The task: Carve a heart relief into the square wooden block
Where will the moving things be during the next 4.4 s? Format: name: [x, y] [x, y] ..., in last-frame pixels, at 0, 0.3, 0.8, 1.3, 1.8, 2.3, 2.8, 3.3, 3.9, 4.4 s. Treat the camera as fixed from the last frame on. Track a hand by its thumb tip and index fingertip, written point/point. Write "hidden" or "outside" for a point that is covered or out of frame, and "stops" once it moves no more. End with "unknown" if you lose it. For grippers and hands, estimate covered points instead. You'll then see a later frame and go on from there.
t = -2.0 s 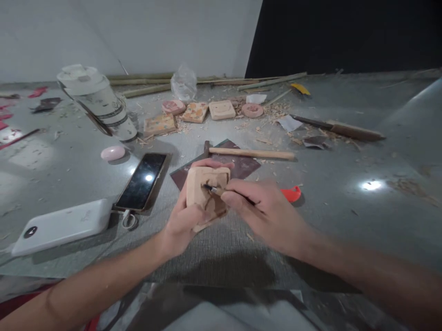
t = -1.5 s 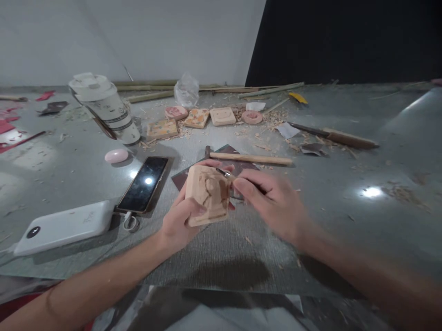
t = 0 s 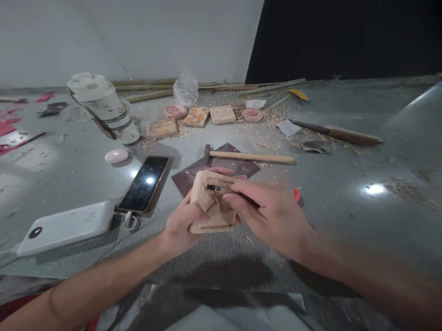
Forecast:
square wooden block with heart relief: [213, 202] [212, 201] [210, 197] [209, 194] [207, 191] [211, 202] [212, 205] [213, 205] [212, 203] [211, 198]
left hand: [210, 219]/[228, 173] [208, 217]/[228, 174] [205, 211]/[226, 171] [209, 215]/[225, 170] [216, 216]/[222, 169] [215, 221]/[224, 176] [211, 230]/[228, 179] [213, 228]/[230, 180] [210, 223]/[233, 175] [206, 215]/[225, 172]
right hand: [226, 194]/[237, 212] [224, 190]/[237, 212] [232, 189]/[245, 208] [234, 193]/[248, 209] [234, 195]/[250, 212] [231, 195]/[243, 213] [232, 200]/[241, 213] [230, 201]/[243, 216] [229, 193]/[249, 217] [234, 196]/[248, 214]

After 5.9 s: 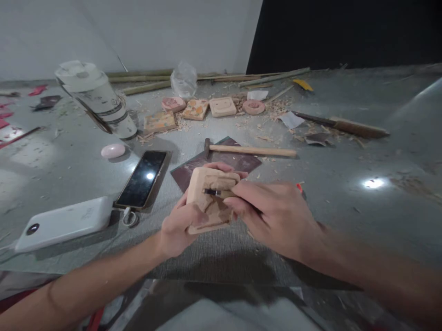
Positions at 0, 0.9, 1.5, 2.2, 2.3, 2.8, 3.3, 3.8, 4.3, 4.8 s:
square wooden block with heart relief: [211, 199] [211, 195] [212, 193] [209, 189] [209, 189] [208, 186] [207, 188] [209, 195] stops
left hand: [213, 220]/[229, 174] [212, 211]/[224, 171] [209, 209]/[226, 167] [202, 207]/[221, 161] [202, 206]/[220, 162] [211, 208]/[222, 160] [215, 215]/[223, 164] [211, 219]/[222, 168] stops
right hand: [229, 197]/[243, 216] [223, 189]/[241, 213] [223, 180]/[239, 210] [236, 190]/[247, 207] [236, 190]/[246, 207] [238, 189]/[246, 203] [235, 191]/[246, 208] [231, 193]/[241, 211] [227, 194]/[240, 212] [227, 195]/[242, 212]

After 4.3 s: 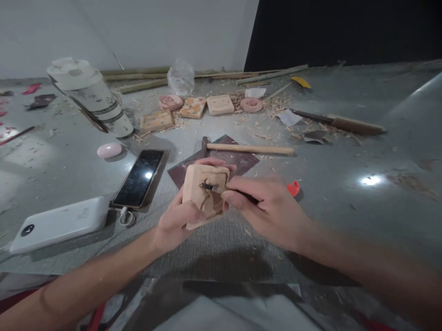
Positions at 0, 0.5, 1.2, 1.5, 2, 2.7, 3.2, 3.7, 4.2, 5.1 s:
small carving chisel: [230, 191] [229, 192] [231, 192] [228, 193] [234, 189] [236, 191] [232, 192] [238, 188] [237, 185] [233, 190]
left hand: [208, 216]/[220, 166] [208, 219]/[220, 168] [208, 217]/[221, 170] [205, 221]/[222, 169] [205, 220]/[222, 163] [212, 223]/[221, 167] [207, 229]/[228, 171] [200, 215]/[225, 160] [196, 204]/[221, 158] [196, 205]/[218, 158]
right hand: [224, 192]/[237, 210] [223, 194]/[239, 211] [224, 194]/[237, 209] [222, 190]/[238, 212] [231, 190]/[240, 204] [231, 193]/[248, 213] [226, 193]/[242, 211] [232, 187]/[242, 208] [235, 185]/[242, 197] [232, 191]/[241, 203]

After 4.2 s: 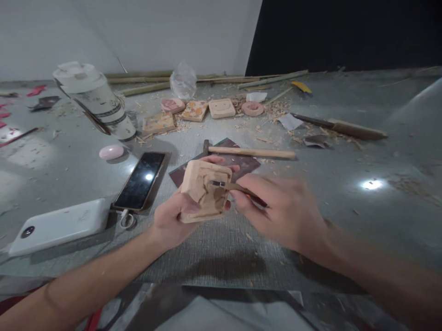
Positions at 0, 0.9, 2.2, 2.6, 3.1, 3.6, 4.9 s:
square wooden block with heart relief: [205, 191] [205, 191] [205, 198] [207, 200] [205, 200] [206, 202] [204, 195]
small carving chisel: [239, 188] [234, 193] [232, 197] [231, 197] [228, 200] [228, 201] [239, 186]
left hand: [198, 208]/[223, 162] [198, 209]/[220, 162] [206, 217]/[220, 170] [204, 221]/[220, 170] [203, 220]/[219, 178] [205, 220]/[221, 175] [213, 216]/[219, 156]
right hand: [237, 189]/[243, 201] [234, 195]/[243, 207] [230, 199]/[239, 212] [229, 199]/[242, 216] [228, 200]/[239, 217] [226, 203]/[238, 218] [228, 184]/[239, 212]

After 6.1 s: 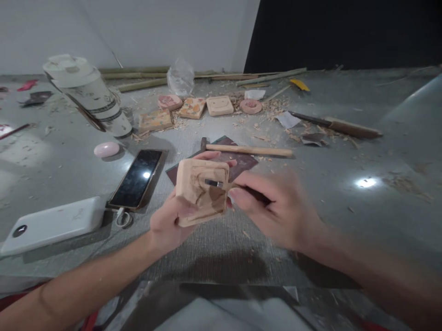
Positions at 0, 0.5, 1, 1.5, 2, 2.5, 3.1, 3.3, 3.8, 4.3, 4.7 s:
square wooden block with heart relief: [202, 191] [204, 193] [203, 198] [203, 199] [203, 200] [203, 200] [201, 193] [203, 196] [200, 193] [197, 188] [200, 189]
small carving chisel: [236, 188] [231, 193] [228, 198] [226, 199] [226, 201] [225, 201] [224, 202] [225, 199] [225, 200] [245, 177] [251, 174]
left hand: [201, 208]/[218, 156] [204, 213]/[219, 157] [206, 224]/[220, 165] [207, 221]/[221, 173] [211, 227]/[224, 170] [210, 228]/[224, 169] [215, 220]/[216, 164] [213, 223]/[218, 169] [214, 216]/[217, 164] [203, 204]/[212, 153] [186, 195]/[218, 155]
right hand: [232, 188]/[244, 208] [229, 194]/[238, 209] [221, 200]/[239, 216] [219, 199]/[237, 215] [218, 204]/[233, 215] [217, 206]/[234, 218] [214, 205]/[234, 218] [216, 204]/[235, 215] [216, 203]/[237, 216] [232, 167]/[241, 193] [242, 172]/[242, 191]

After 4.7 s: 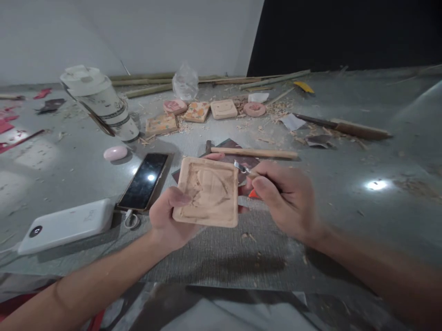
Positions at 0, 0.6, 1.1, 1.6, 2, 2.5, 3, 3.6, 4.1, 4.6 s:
small carving chisel: [258, 177] [258, 179] [258, 179] [258, 178] [257, 179] [257, 178] [257, 178] [257, 178] [256, 179] [239, 196]
left hand: [194, 197]/[225, 158] [195, 199]/[231, 163] [193, 201]/[229, 164] [193, 201]/[228, 167] [193, 201]/[228, 165] [194, 201]/[228, 163] [195, 201]/[229, 160] [194, 201]/[228, 162] [198, 202]/[225, 161] [230, 212]/[225, 165]
right hand: [248, 176]/[248, 193] [248, 178]/[249, 193] [249, 178]/[251, 194] [247, 178]/[251, 194] [246, 178]/[250, 194] [246, 178]/[251, 195] [247, 177]/[251, 195] [247, 178]/[253, 195] [247, 180]/[252, 196] [238, 197]/[248, 208]

